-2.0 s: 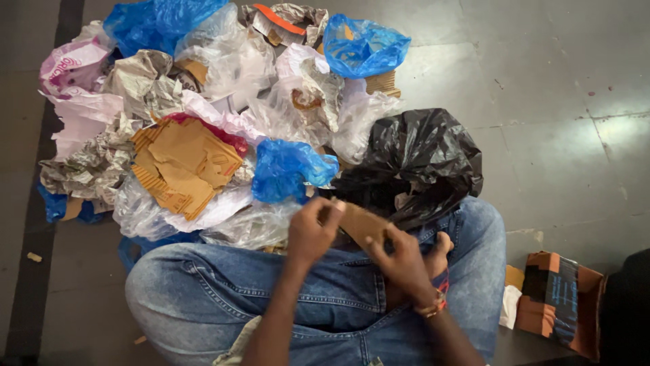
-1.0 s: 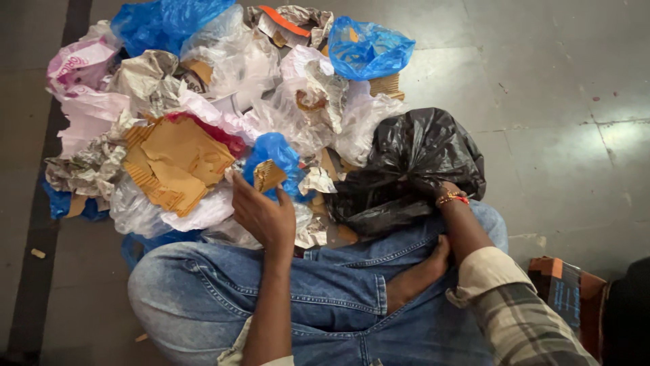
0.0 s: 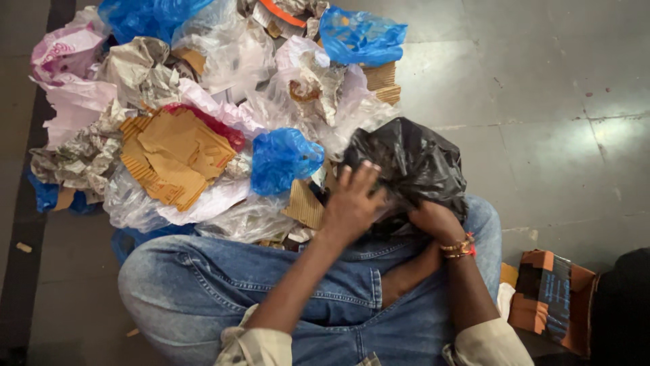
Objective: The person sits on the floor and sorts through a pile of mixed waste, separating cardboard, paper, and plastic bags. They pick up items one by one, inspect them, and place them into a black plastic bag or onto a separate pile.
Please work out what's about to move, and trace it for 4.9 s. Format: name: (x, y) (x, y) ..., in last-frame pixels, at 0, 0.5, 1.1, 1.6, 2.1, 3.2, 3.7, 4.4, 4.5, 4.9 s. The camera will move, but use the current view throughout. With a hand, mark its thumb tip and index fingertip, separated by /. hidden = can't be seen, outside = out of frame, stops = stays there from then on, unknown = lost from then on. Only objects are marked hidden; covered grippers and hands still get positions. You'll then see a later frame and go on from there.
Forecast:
black plastic bag: (408, 173) (408, 178) (404, 181) (394, 177) stops
long crumpled newspaper strip: hidden (361, 214) (343, 230) (336, 214) (330, 208) (329, 208) (341, 208) (367, 191) (364, 195) (347, 200)
left hand: (379, 203)/(379, 187) (355, 165)/(357, 152) (354, 195)/(354, 185) (330, 203)/(325, 203) (343, 214)/(330, 194) (320, 197)/(312, 200) (316, 202)/(305, 192) (273, 190)/(283, 203) (301, 193)/(296, 210) (336, 212)/(312, 198)
right hand: (410, 208)/(408, 198) (379, 229)/(362, 202) (343, 227)/(337, 216) (345, 217)/(350, 212) (343, 213)/(344, 210) (341, 213)/(348, 194) (375, 191)/(368, 194) (415, 185)/(404, 180) (411, 183)/(401, 182) (378, 192)/(370, 192)

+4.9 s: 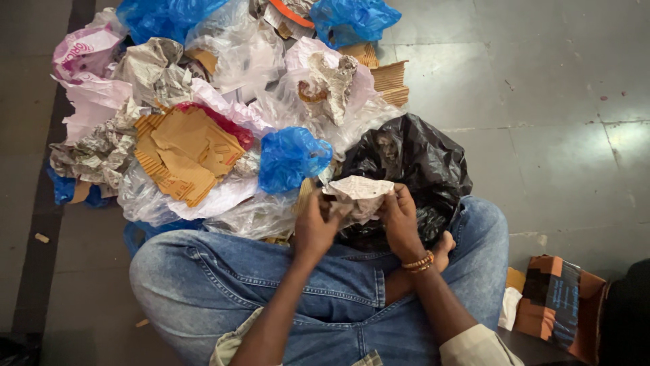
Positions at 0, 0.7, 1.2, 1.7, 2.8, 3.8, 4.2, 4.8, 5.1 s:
long crumpled newspaper strip: (360, 196) (335, 183) (336, 196) (352, 213) (238, 135) stops
crumpled newspaper with colour print: hidden hidden hidden hidden (379, 177) (368, 218) (371, 202) (363, 208) (372, 205)
left hand: (348, 209)/(323, 193) (267, 191)/(243, 183) (269, 203)/(247, 191) (336, 215)/(325, 196) (269, 172)/(266, 149) (366, 224)/(356, 188) (334, 195)/(332, 194) (363, 222)/(351, 200) (366, 225)/(366, 201)
right hand: (391, 189)/(382, 189) (425, 184)/(413, 179) (419, 184)/(398, 173) (420, 191)/(412, 194) (389, 177)/(398, 170) (385, 203)/(380, 195) (413, 187)/(406, 184) (399, 187)/(392, 186) (405, 189)/(394, 184)

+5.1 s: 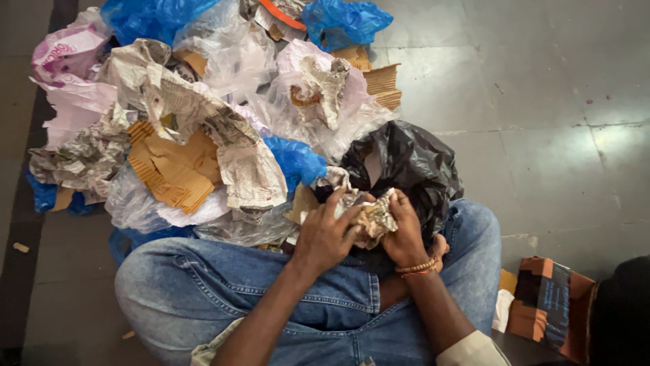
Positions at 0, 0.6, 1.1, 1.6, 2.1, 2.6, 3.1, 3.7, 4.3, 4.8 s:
crumpled newspaper with colour print: (364, 210) (339, 198) (336, 198) (161, 81) (228, 141) (222, 141) stops
small white carton with blue and pink print: hidden hidden hidden (352, 211) (343, 223) (348, 216) (326, 210) (328, 209) (354, 209) (347, 221)
left hand: (357, 230)/(358, 206) (314, 194)/(322, 199) (292, 189)/(297, 186) (178, 131)/(186, 129) (238, 157)/(229, 141) (354, 232)/(346, 202) (314, 200)/(320, 191) (309, 194)/(322, 185) (345, 216)/(339, 199) (326, 219)/(335, 201)
right hand: (396, 193)/(385, 188) (370, 205)/(365, 199) (395, 205)/(398, 199) (349, 228)/(351, 206) (367, 208)/(360, 205) (355, 213)/(355, 195) (338, 227)/(340, 205) (346, 216)/(348, 202) (366, 205)/(370, 196) (357, 210)/(357, 197)

